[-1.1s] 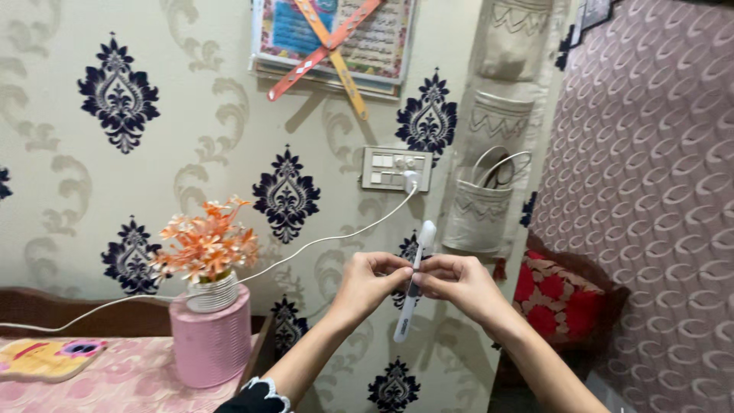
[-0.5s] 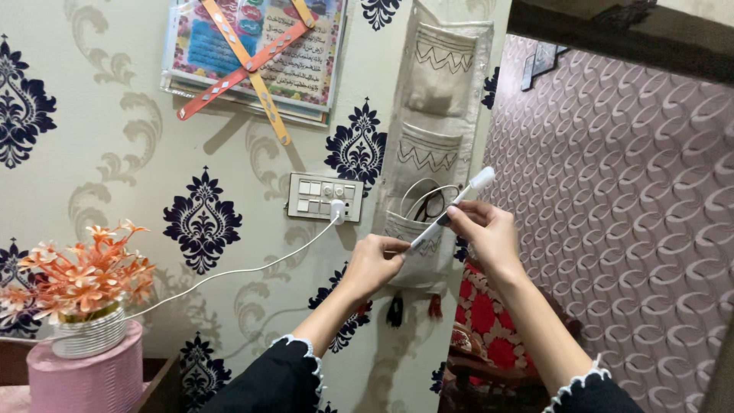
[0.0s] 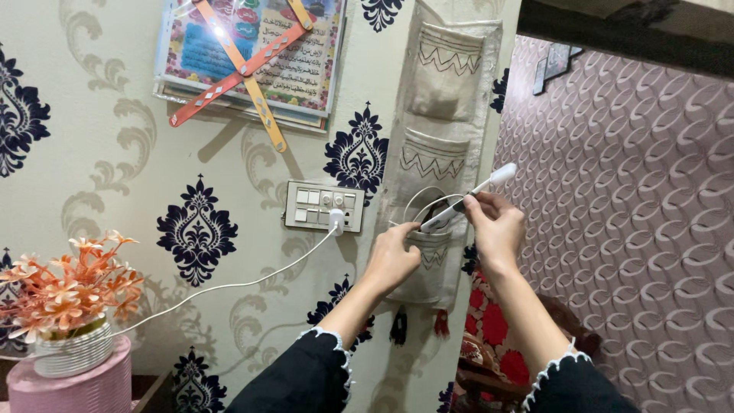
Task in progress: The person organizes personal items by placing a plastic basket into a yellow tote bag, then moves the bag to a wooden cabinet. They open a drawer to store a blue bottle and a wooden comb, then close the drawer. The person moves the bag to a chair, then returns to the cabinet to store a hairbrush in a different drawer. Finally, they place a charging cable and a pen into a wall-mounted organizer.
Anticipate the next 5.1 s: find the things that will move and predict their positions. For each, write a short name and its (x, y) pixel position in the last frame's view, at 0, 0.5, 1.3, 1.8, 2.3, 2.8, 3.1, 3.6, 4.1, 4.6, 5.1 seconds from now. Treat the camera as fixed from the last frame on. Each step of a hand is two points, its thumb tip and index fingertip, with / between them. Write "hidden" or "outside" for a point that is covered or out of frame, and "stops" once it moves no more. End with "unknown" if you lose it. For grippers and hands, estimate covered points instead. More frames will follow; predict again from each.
white pen with dark grip: (459, 205) (431, 217) (423, 223) (423, 223) (423, 223) (423, 223) hidden hidden hidden hidden hidden
left hand: (412, 247)/(415, 225) (414, 253)/(415, 227) (398, 263)/(400, 236) (368, 286)/(375, 255) (268, 357)/(276, 323) outside/(42, 380) outside unknown
right hand: (469, 198)/(474, 193) (431, 221)/(438, 220) (418, 231)/(426, 232) (390, 268)/(392, 261) (316, 322)/(322, 313) (129, 368)/(148, 356) outside outside outside outside outside

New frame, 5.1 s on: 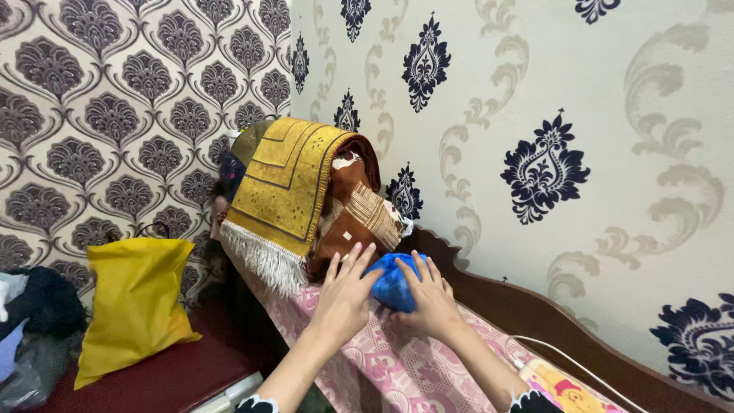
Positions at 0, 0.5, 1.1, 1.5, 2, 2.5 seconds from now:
blue plastic bag bundle: (396, 282) (396, 276) (426, 237) (420, 186) (399, 199) (394, 197)
left hand: (360, 294)/(380, 269) (365, 252)/(388, 214) (380, 236)/(379, 206) (375, 219)/(384, 198) (380, 221)/(384, 198) (386, 220)/(390, 202)
right hand: (397, 321)/(399, 260) (394, 308)/(398, 252) (421, 254)/(437, 234) (417, 186)/(435, 182) (402, 203)/(415, 200) (403, 198)/(414, 193)

